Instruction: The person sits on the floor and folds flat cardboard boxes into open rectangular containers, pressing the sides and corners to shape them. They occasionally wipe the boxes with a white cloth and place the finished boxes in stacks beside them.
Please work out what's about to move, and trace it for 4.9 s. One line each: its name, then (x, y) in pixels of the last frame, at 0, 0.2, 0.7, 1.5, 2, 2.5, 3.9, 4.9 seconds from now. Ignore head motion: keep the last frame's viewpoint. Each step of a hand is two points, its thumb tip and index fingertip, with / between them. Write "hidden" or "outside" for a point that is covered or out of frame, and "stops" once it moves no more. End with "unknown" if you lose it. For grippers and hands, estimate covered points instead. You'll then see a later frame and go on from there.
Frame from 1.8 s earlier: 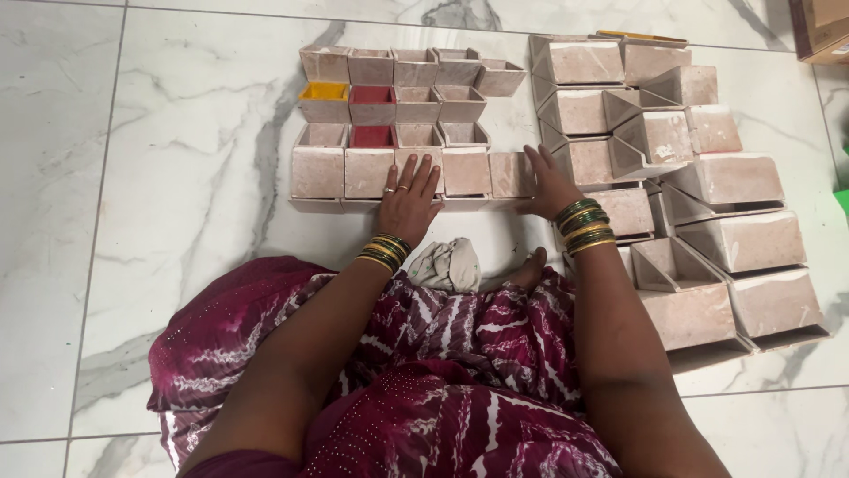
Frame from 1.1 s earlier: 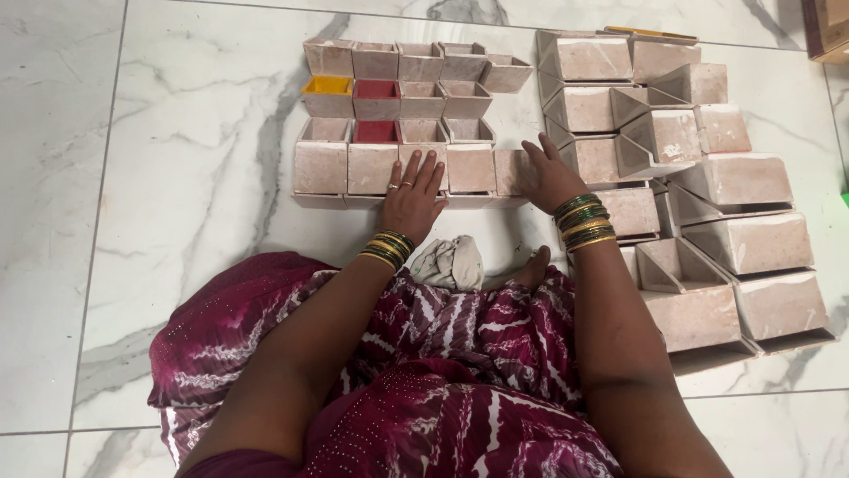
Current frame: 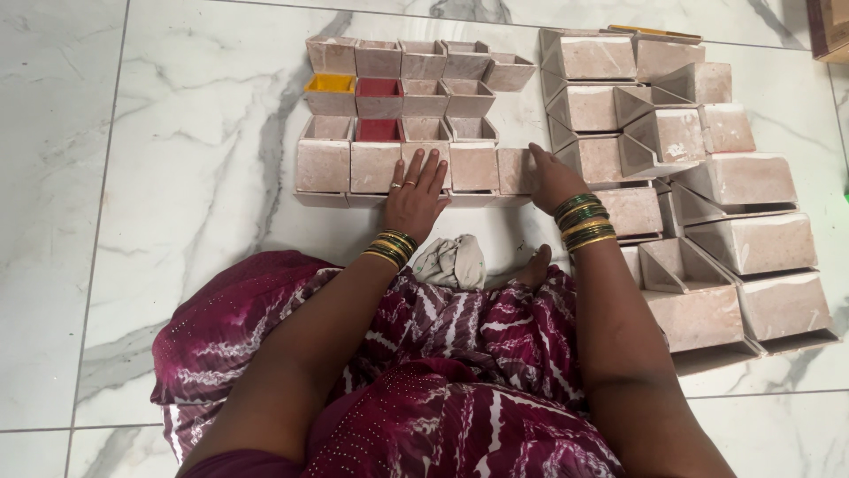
left hand: (450, 202)/(445, 159) (449, 201)/(444, 158) (434, 187)/(438, 141) (424, 196)/(441, 159) (427, 203)/(441, 166) (449, 202)/(438, 163) (367, 202)/(382, 142) (437, 203)/(446, 153)
right hand: (541, 184)/(533, 138) (542, 184)/(540, 137) (537, 185)/(535, 142) (541, 184)/(535, 145) (539, 185)/(531, 145) (512, 205)/(525, 143) (464, 195)/(467, 157) (466, 203)/(488, 141)

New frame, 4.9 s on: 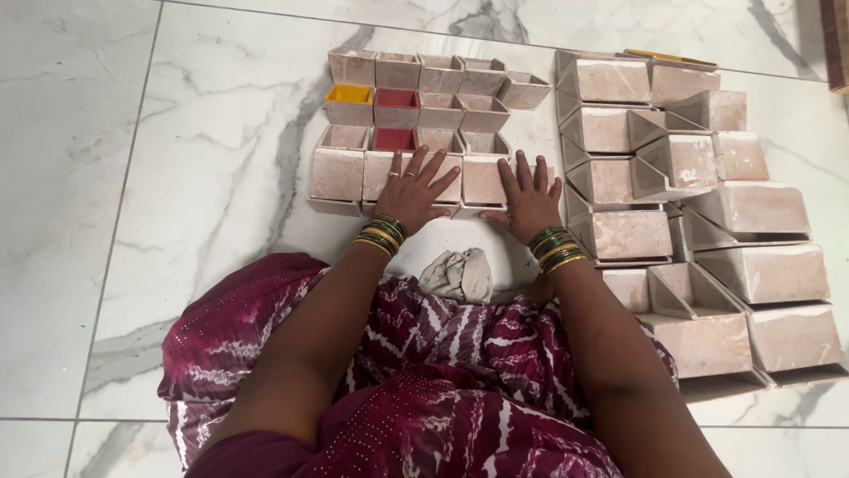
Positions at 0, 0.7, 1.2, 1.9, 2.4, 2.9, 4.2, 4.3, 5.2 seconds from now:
left hand: (448, 216)/(459, 168) (468, 220)/(474, 177) (468, 217)/(464, 168) (467, 216)/(456, 195) (466, 215)/(459, 194) (466, 215)/(459, 194) (468, 215)/(462, 194) stops
right hand: (477, 217)/(501, 158) (547, 160)/(551, 166) (506, 208)/(504, 157) (507, 209)/(501, 167) (506, 205)/(501, 165) (504, 203)/(503, 160) (486, 206)/(488, 173) (486, 208)/(491, 173) (529, 226)/(539, 159)

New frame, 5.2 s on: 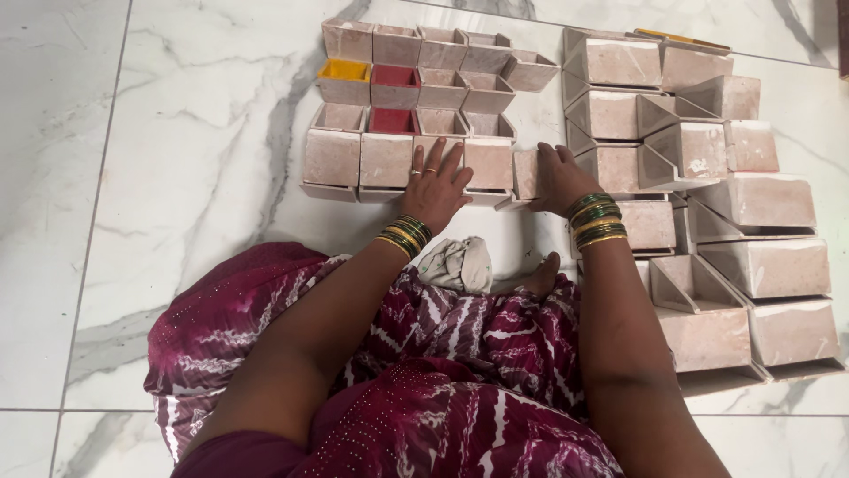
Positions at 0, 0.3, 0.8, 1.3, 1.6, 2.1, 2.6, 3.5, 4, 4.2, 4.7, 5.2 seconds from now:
small beige wedge-shaped box: (531, 174) (532, 175) (530, 173) (531, 172) (531, 173) (545, 154) (513, 167) (554, 143) (533, 171) stops
left hand: (469, 201)/(465, 176) (468, 203)/(465, 177) (467, 201)/(465, 173) (466, 201)/(473, 162) (466, 203)/(473, 164) (467, 202)/(472, 163) (484, 211)/(500, 160) (477, 198)/(488, 161) (470, 200)/(469, 159) (470, 201)/(469, 161) stops
right hand: (530, 214)/(543, 145) (528, 214)/(546, 150) (527, 210)/(544, 142) (527, 206)/(545, 145) (530, 209)/(541, 144) (550, 193)/(567, 126) (545, 143)/(540, 144) (561, 126)/(570, 114) (524, 165)/(545, 148) (517, 167)/(538, 147) (514, 158)/(536, 142) (523, 160)/(536, 132)

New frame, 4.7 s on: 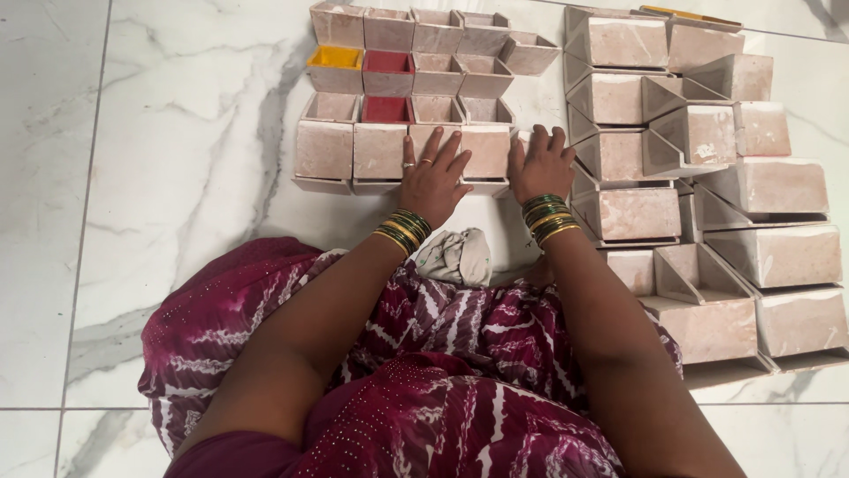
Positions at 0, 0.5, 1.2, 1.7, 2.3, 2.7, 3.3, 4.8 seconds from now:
small beige wedge-shaped box: (532, 155) (532, 157) (531, 156) (530, 156) (529, 157) (530, 159) (530, 156) (553, 135)
right hand: (514, 145)/(536, 128) (523, 146)/(536, 117) (513, 185)/(514, 132) (506, 187)/(515, 147) (504, 190)/(516, 154) (528, 206)/(539, 125) (521, 201)/(523, 130) (555, 174)/(580, 100)

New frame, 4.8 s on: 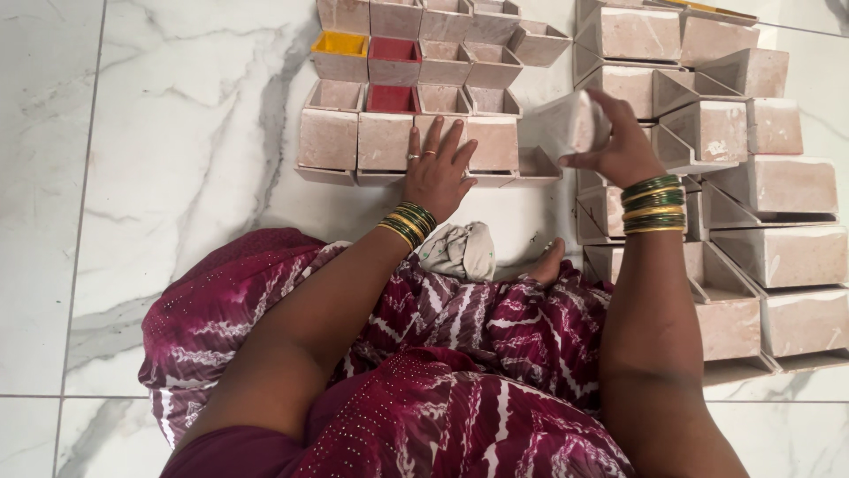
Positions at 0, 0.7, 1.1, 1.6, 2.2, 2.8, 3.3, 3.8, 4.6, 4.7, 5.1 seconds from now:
small beige wedge-shaped box: (562, 127) (529, 151) (530, 165) (584, 104) (584, 117) (522, 210) (514, 223) (507, 236) (520, 213) stops
left hand: (471, 183)/(474, 142) (509, 193)/(500, 135) (486, 186)/(505, 134) (482, 173)/(490, 122) (496, 213)/(508, 206) (519, 243)/(508, 189) (487, 228)/(481, 216) (483, 221)/(493, 205) (479, 230)/(489, 211) (478, 230)/(489, 212) (473, 234)/(486, 216)
right hand: (563, 168)/(591, 92) (562, 171)/(526, 117) (537, 174)/(515, 139) (588, 132)/(616, 77) (580, 142)/(620, 69) (509, 238)/(543, 178) (513, 253)/(524, 231) (543, 260)/(532, 240) (538, 239)/(540, 235) stops

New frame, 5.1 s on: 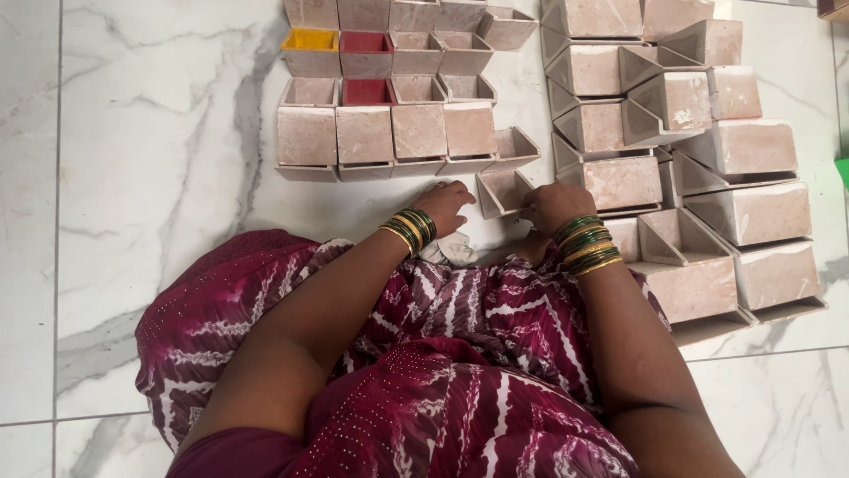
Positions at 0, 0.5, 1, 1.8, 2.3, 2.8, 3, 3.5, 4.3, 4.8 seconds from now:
white cloth: (452, 248) (452, 248) (452, 248) (445, 251) (512, 273) outside outside outside (720, 348) (710, 247)
larger beige open box: (682, 235) (682, 235) (682, 235) (682, 235) (682, 235) (682, 235) (682, 235) (682, 235) (682, 235) (699, 203)
left hand: (461, 222)/(472, 203) (460, 226)/(471, 207) (481, 229)/(486, 196) (459, 247)/(446, 236) (465, 171)/(472, 167) (435, 280)/(446, 263) (455, 323)/(464, 307) (412, 250)/(407, 224) (444, 288)/(434, 282) (411, 232)/(407, 208)
right hand: (523, 217)/(526, 212) (544, 203)/(535, 196) (527, 181)/(531, 147) (542, 174)/(544, 163) (505, 183)/(487, 175) (495, 261)/(452, 244) (484, 275)/(482, 248) (605, 364)/(619, 333) (635, 197)/(632, 185) (657, 196)/(660, 194)

